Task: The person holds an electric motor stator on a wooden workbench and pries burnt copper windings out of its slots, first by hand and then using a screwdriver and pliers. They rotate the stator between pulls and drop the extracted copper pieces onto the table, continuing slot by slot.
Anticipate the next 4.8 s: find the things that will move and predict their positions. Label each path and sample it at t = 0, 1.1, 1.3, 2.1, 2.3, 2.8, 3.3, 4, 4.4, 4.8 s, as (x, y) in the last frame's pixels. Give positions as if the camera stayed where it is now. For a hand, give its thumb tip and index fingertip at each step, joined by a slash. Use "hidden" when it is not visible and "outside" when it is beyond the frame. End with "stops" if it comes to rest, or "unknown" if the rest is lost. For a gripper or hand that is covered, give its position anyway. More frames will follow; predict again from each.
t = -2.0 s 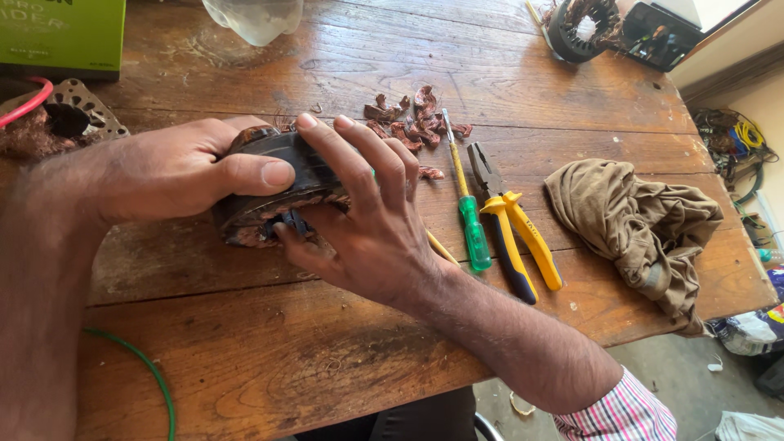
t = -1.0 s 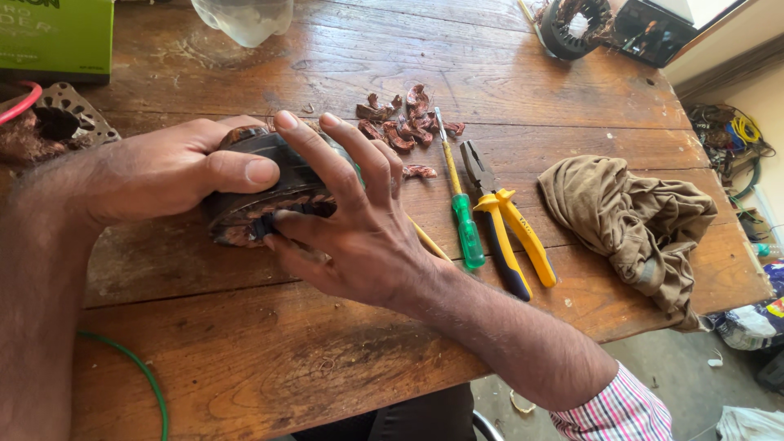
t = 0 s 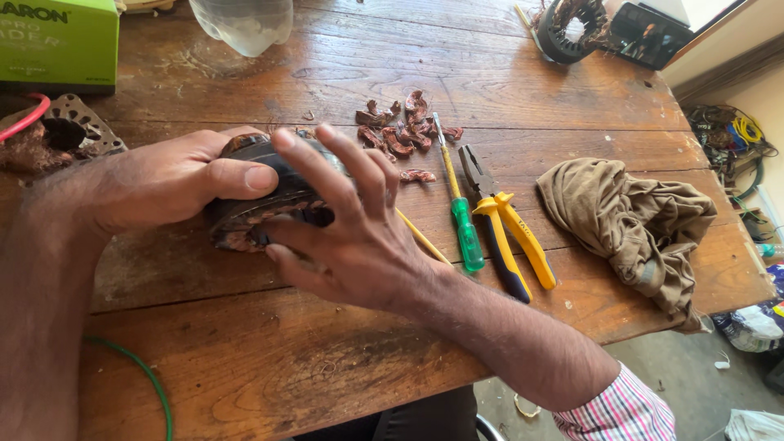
black motor stator with copper windings: (270, 190) (276, 190) (275, 189) (289, 183) stops
left hand: (263, 175)/(285, 153) (261, 177)/(281, 158) (264, 179)/(278, 164) (277, 168)/(296, 185) (280, 166)/(294, 179) (280, 165)/(298, 177) (281, 167)/(301, 175) (277, 168)/(295, 182) (280, 166)/(294, 181) (278, 168)/(303, 174)
right hand: (274, 252)/(277, 238) (272, 259)/(278, 236) (282, 252)/(279, 239) (301, 201)/(303, 179) (288, 235)/(286, 223) (296, 254)/(300, 246) (291, 241)/(310, 228) (298, 222)/(301, 209) (303, 200)/(299, 179) (300, 207)/(303, 209)

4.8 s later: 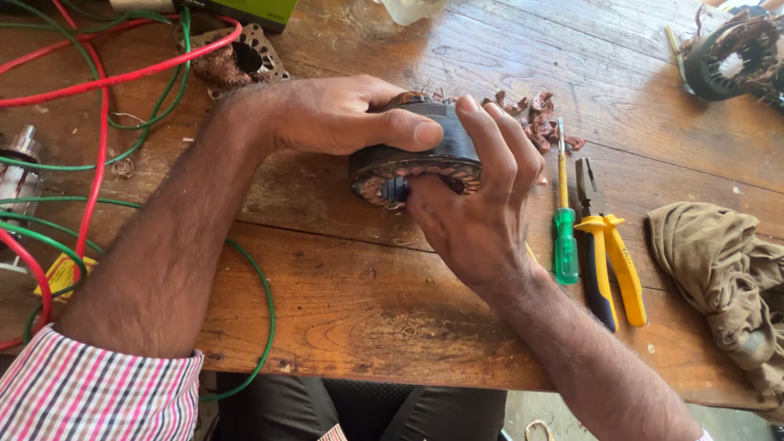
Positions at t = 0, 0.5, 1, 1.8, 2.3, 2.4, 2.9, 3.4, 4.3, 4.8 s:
black motor stator with copper windings: (414, 152) (405, 151) (393, 154) (394, 152) (395, 152) (398, 153) (399, 155) (405, 153) (404, 153) (398, 151)
left hand: (425, 138)/(422, 151) (409, 136)/(411, 135) (393, 139)/(402, 135) (393, 136)/(401, 136) (401, 137)/(414, 138) (403, 137)/(421, 137) (390, 135)/(400, 142) (396, 135)/(397, 132) (390, 140)/(404, 125) (382, 135)/(388, 98)
right hand: (412, 181)/(417, 184) (405, 192)/(399, 187) (400, 186)/(397, 171) (400, 179)/(402, 156) (406, 166)/(411, 142) (406, 163)/(414, 149) (405, 188)/(408, 180) (416, 193)/(410, 184) (412, 192)/(410, 183) (414, 189)/(416, 190)

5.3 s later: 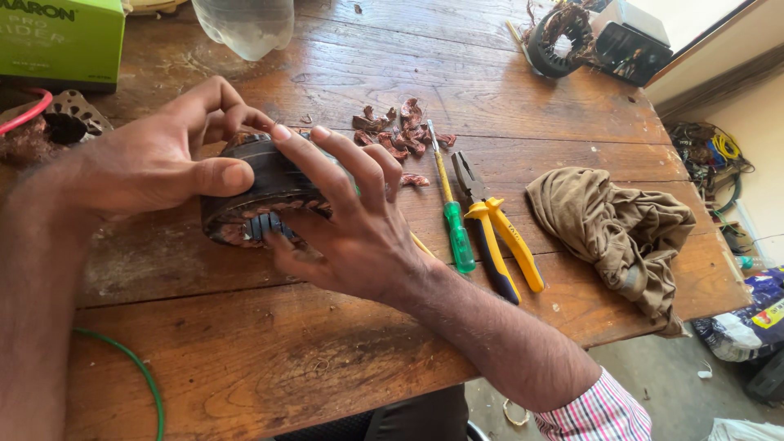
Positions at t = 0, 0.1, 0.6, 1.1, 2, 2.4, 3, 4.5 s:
black motor stator with copper windings: (267, 190) (267, 191) (276, 186) (275, 187) (280, 185) (271, 188) (276, 187) (296, 187)
left hand: (234, 181)/(242, 133) (233, 182)/(260, 137) (245, 179)/(277, 143) (244, 174)/(274, 157) (253, 174)/(282, 153) (253, 178)/(269, 172) (260, 178)/(271, 169) (276, 173)/(301, 154)
right hand: (276, 236)/(292, 218) (271, 245)/(293, 223) (299, 221)/(302, 206) (296, 224)/(299, 212) (294, 229)/(299, 199) (294, 213)/(303, 196) (291, 219)/(297, 196) (328, 213)/(352, 219)

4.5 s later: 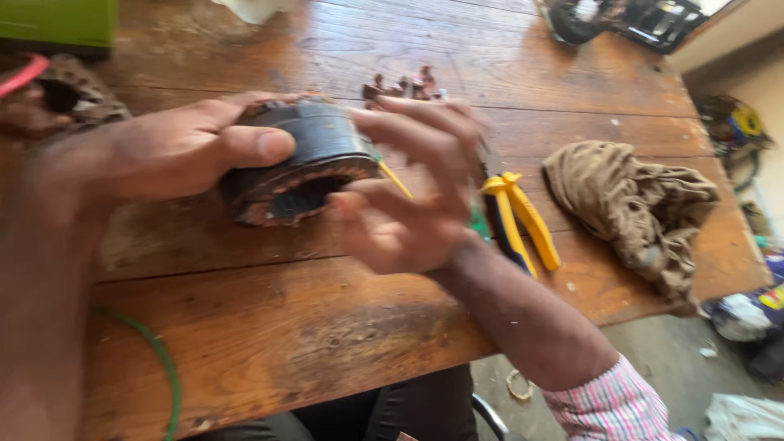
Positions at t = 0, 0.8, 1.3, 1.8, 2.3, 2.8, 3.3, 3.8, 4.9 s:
long green-handled screwdriver with yellow shaft: (398, 184) (417, 190) (520, 143) (460, 299) (409, 243) (417, 220) (407, 193) (431, 189) (404, 250)
left hand: (277, 146)/(305, 126) (286, 142)/(303, 122) (289, 143)/(304, 142) (278, 140)/(295, 145) (273, 148)/(283, 136) (273, 148)/(283, 129) (280, 148)/(287, 144) (285, 148)/(300, 160) (288, 146)/(298, 151)
right hand: (334, 189)/(360, 196) (394, 164)/(399, 154) (551, 134)/(550, 123) (454, 319)/(487, 265) (413, 243)/(400, 227) (396, 212)/(386, 214) (404, 183)/(385, 204) (420, 175)/(391, 188) (388, 218)/(386, 215)

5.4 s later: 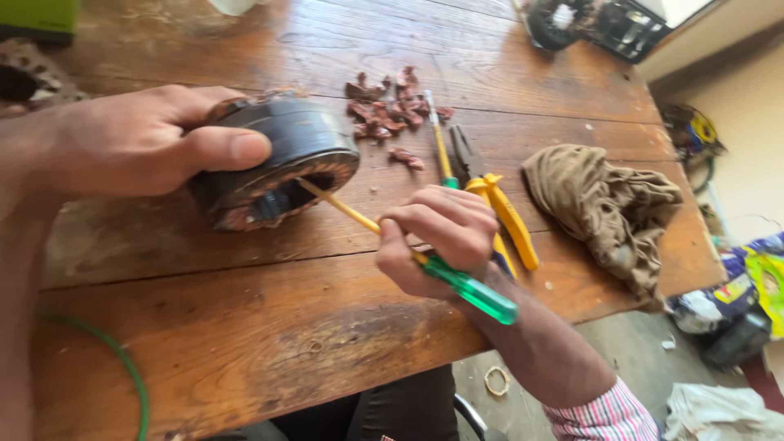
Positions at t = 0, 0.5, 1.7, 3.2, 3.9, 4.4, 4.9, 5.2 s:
long green-handled screwdriver with yellow shaft: (405, 247) (407, 225) (414, 227) (403, 162) (396, 155) stops
yellow-handled pliers: (485, 191) (485, 191) (485, 191) hidden (483, 199) (485, 196) (398, 277) (383, 234)
left hand: (256, 150)/(258, 144) (252, 153)/(259, 142) (264, 145)/(275, 143) (276, 146)/(284, 136) (273, 144)/(287, 143) (276, 142)/(286, 159) (272, 146)/(287, 165) (273, 147)/(272, 171)
right hand: (391, 220)/(392, 221) (386, 206)/(381, 201) (382, 211)/(378, 203) (425, 144)/(444, 88) (469, 218)/(499, 212) (491, 230)/(504, 202) (415, 320)/(411, 285) (417, 294)/(400, 241)

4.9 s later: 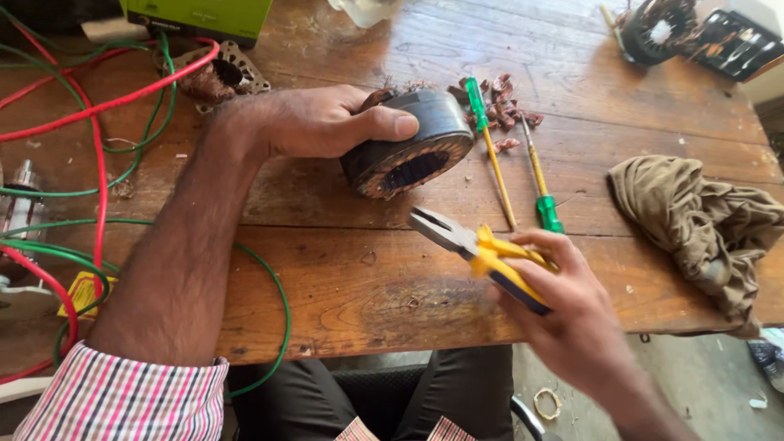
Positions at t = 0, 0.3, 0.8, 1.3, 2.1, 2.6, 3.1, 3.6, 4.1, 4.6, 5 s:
yellow-handled pliers: (492, 254) (479, 215) (456, 210) (451, 204) (456, 196) (453, 207) (458, 213) (474, 231) (463, 184) (454, 190) (507, 227)
left hand: (405, 127)/(400, 149) (404, 127)/(386, 154) (404, 130)/(402, 149) (408, 132)/(400, 135) (389, 138)/(401, 96) (392, 134)/(410, 103) (388, 137)/(400, 104) (381, 146)/(380, 103) (392, 138)/(380, 104) (392, 137)/(390, 119) (367, 146)/(381, 126)
right hand: (502, 297)/(502, 265) (503, 277)/(494, 225) (487, 254)/(490, 235) (463, 264)/(451, 261) (467, 265)/(432, 237) (458, 277)/(468, 221) (463, 284)/(464, 233) (485, 305)/(482, 249) (483, 245)/(485, 207) (458, 252)/(448, 230) (514, 307)/(496, 258)

